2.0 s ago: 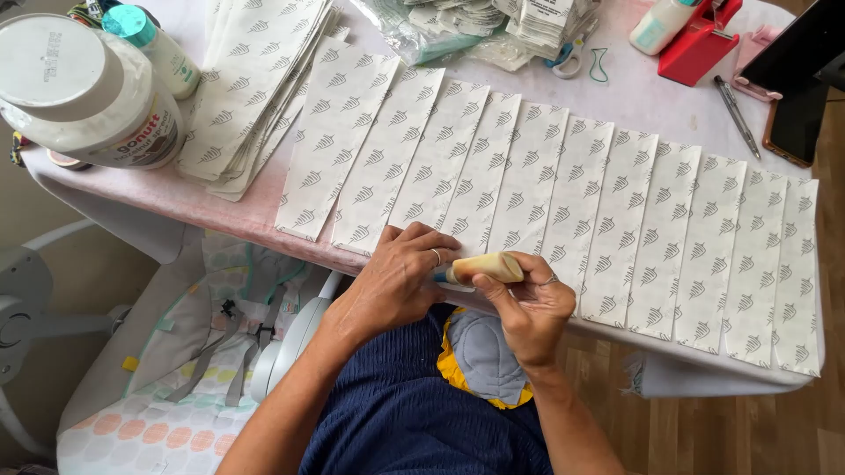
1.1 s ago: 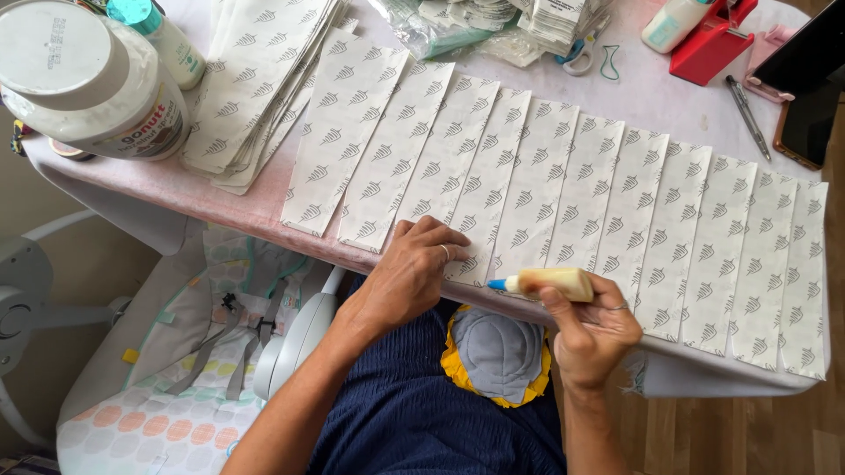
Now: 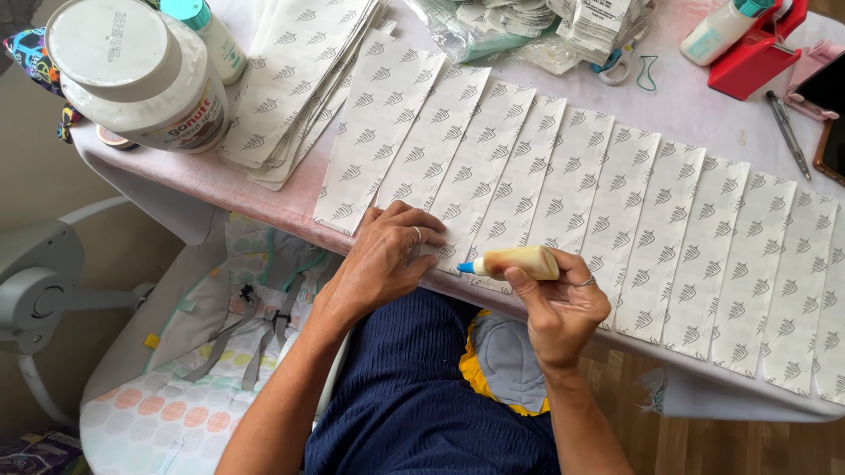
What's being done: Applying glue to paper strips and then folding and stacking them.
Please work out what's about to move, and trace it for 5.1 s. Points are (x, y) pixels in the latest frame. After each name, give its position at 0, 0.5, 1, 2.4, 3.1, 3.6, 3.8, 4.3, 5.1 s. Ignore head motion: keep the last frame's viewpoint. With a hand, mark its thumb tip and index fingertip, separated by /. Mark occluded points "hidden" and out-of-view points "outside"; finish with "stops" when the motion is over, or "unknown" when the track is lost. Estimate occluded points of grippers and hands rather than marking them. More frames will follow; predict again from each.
glue bottle with blue nozzle: (511, 264) (497, 266) (454, 240) (457, 237) (346, 197) (374, 213) (353, 204) (504, 217) (678, 105)
left hand: (433, 266)/(442, 250) (420, 242)/(440, 253) (381, 248)/(384, 233) (345, 210)/(357, 207) (309, 238)/(329, 207) (320, 227)/(332, 207) (310, 225)/(332, 209) (304, 220)/(340, 203) (628, 246)/(666, 240)
right hand: (511, 269)/(532, 256) (489, 271)/(512, 256) (445, 246)/(466, 231) (447, 241)/(467, 224) (335, 203)/(353, 187) (361, 218)/(376, 204) (333, 208)/(350, 192) (514, 216)/(529, 182) (729, 108)/(733, 81)

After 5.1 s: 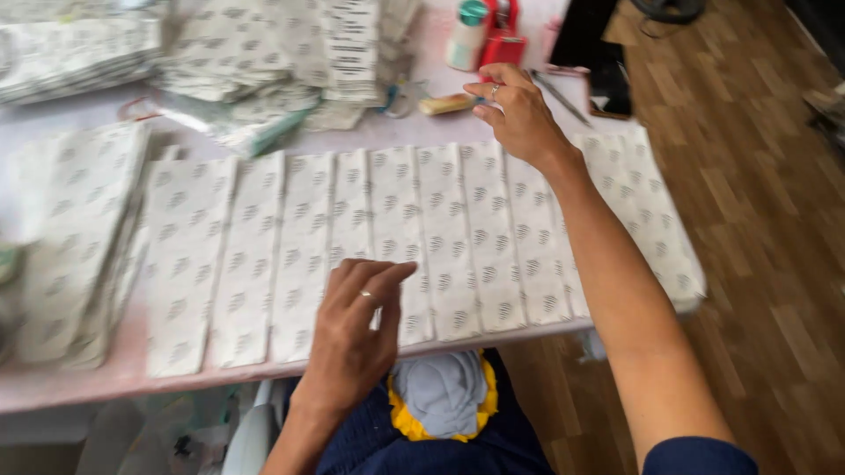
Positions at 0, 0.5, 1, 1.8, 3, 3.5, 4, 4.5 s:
white printed paper strip: (660, 211) (660, 211) (666, 212) (661, 216) (676, 217) (695, 222) stops
white printed paper strip: (623, 205) (623, 205) (623, 205) (623, 205) (623, 205) (635, 227) stops
left hand: (392, 283)/(411, 267) (678, 314)/(688, 302) (690, 317)/(684, 305) (667, 317)/(667, 307) (664, 315)/(687, 307) (644, 326)/(646, 313) (651, 325)/(633, 332) (634, 320)/(635, 316)
right hand: (477, 107)/(470, 85) (700, 310)/(702, 283) (719, 308)/(715, 299) (703, 299)/(720, 292) (719, 289)/(721, 279) (676, 323)/(674, 309) (680, 319)/(674, 320) (660, 304)/(682, 299)

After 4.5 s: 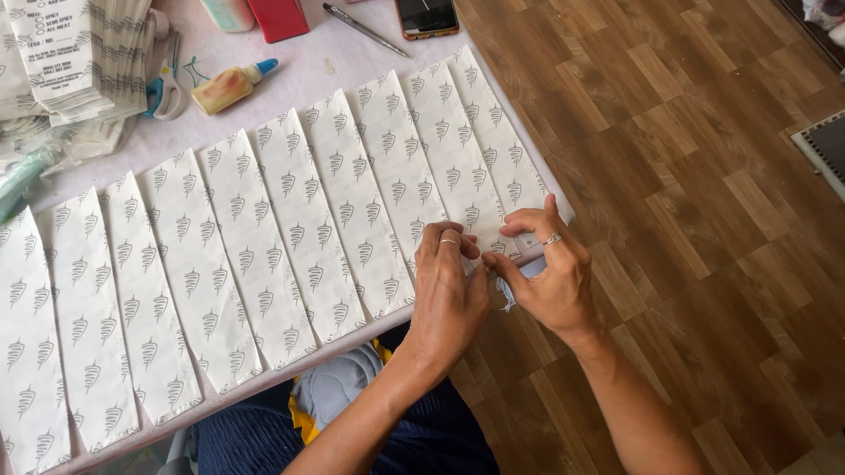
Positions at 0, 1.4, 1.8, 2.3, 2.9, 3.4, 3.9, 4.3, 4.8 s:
left hand: (481, 267)/(476, 263) (424, 302)/(425, 281) (431, 299)/(429, 290) (435, 286)/(428, 293) (429, 290)/(429, 283) (427, 291)/(433, 285) (397, 314)/(394, 297) (369, 326)/(367, 307) (376, 319)/(378, 322)
right hand: (487, 247)/(506, 235) (503, 242)/(492, 223) (464, 282)/(454, 272) (456, 275)/(463, 280) (451, 263)/(459, 267) (433, 273)/(451, 262) (441, 284)/(418, 269) (404, 311)/(388, 293) (421, 295)/(407, 287)

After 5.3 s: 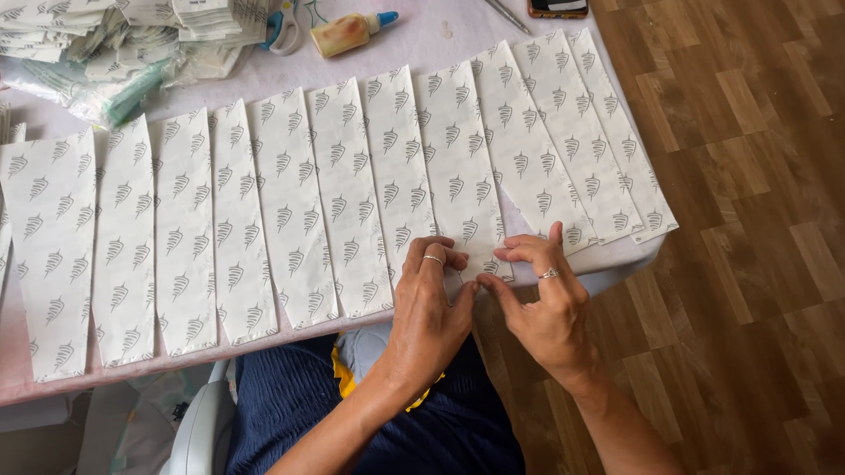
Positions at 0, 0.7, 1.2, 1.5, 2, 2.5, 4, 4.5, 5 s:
white printed paper strip: (403, 169) (403, 169) (403, 169) (395, 181) (399, 184) (401, 180) (393, 187) (398, 182) (398, 182)
left hand: (471, 283)/(461, 270) (464, 284)/(466, 267) (432, 310)/(427, 293) (398, 311)/(398, 293) (407, 312)/(406, 311) (414, 301)/(410, 301) (357, 324)/(343, 304) (347, 327)/(342, 315) (356, 318)/(358, 319)
right hand: (481, 270)/(507, 263) (502, 261)/(504, 265) (486, 286)/(468, 267) (451, 302)/(434, 282) (454, 296)/(448, 296) (431, 286)/(449, 284) (444, 295)/(432, 269) (388, 313)/(377, 299) (399, 307)/(395, 301)

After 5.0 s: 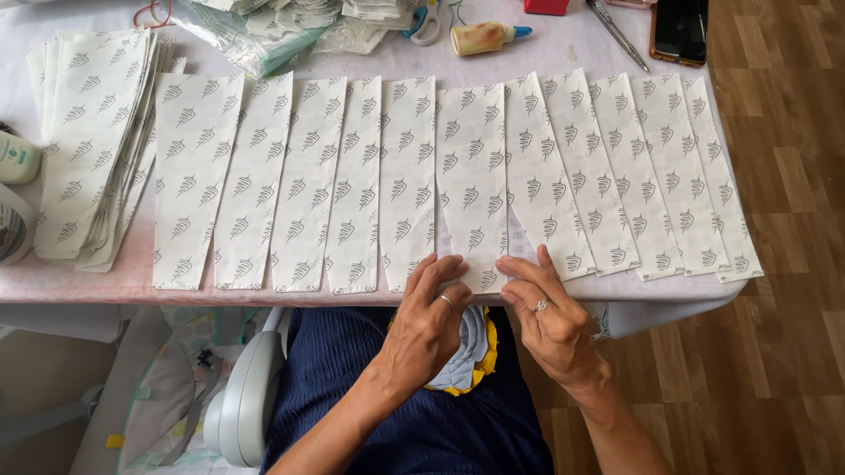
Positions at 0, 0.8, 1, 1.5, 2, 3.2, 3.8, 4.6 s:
white printed paper strip: (471, 181) (472, 182) (470, 181) (470, 185) (503, 181) (503, 192) stops
white printed paper strip: (408, 178) (408, 178) (408, 178) (408, 178) (429, 175) (438, 181) (436, 188) (430, 196)
left hand: (463, 292)/(465, 293) (480, 284)/(465, 273) (472, 287)/(460, 274) (461, 288)/(465, 281) (474, 299)/(461, 260) (440, 289)/(431, 292) (460, 287)/(435, 275) (380, 308)/(413, 278)
right hand: (504, 290)/(502, 284) (496, 281)/(506, 274) (500, 280)/(507, 277) (513, 274)/(505, 272) (515, 285)/(516, 256) (464, 285)/(476, 293) (464, 283)/(468, 276) (476, 287)/(456, 272)

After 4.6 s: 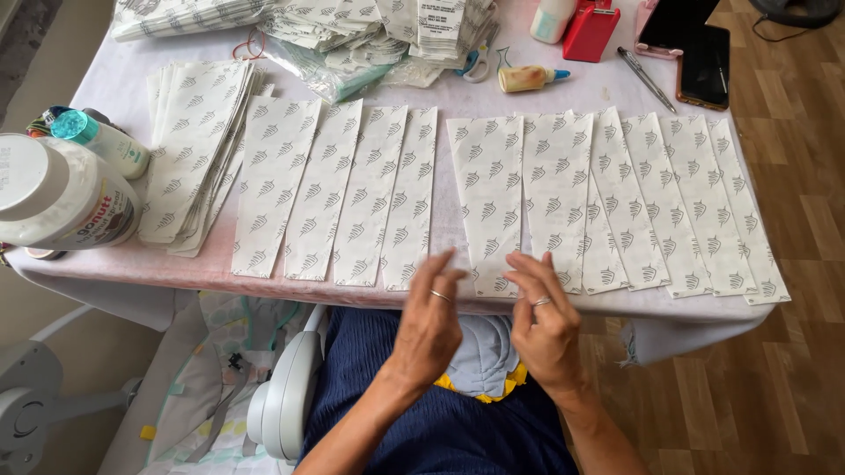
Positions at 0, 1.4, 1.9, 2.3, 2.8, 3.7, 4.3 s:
white printed paper strip: (488, 201) (523, 191) stops
white printed paper strip: (412, 198) (458, 193) (459, 194) (458, 194) (456, 194) (484, 193) (490, 191)
white printed paper strip: (368, 195) (368, 195) (368, 195) (368, 195) (368, 195) (418, 187) (433, 195)
left hand: (430, 302)/(464, 274) (454, 290)/(450, 294) (453, 288)/(446, 278) (463, 281)/(447, 269) (442, 279)/(440, 270) (462, 270)/(448, 243) (418, 296)/(419, 270)
right hand: (521, 287)/(504, 271) (482, 288)/(486, 291) (478, 279)/(486, 275) (482, 281)/(486, 276) (482, 280)/(487, 275) (506, 281)/(488, 264) (446, 294)/(444, 282)

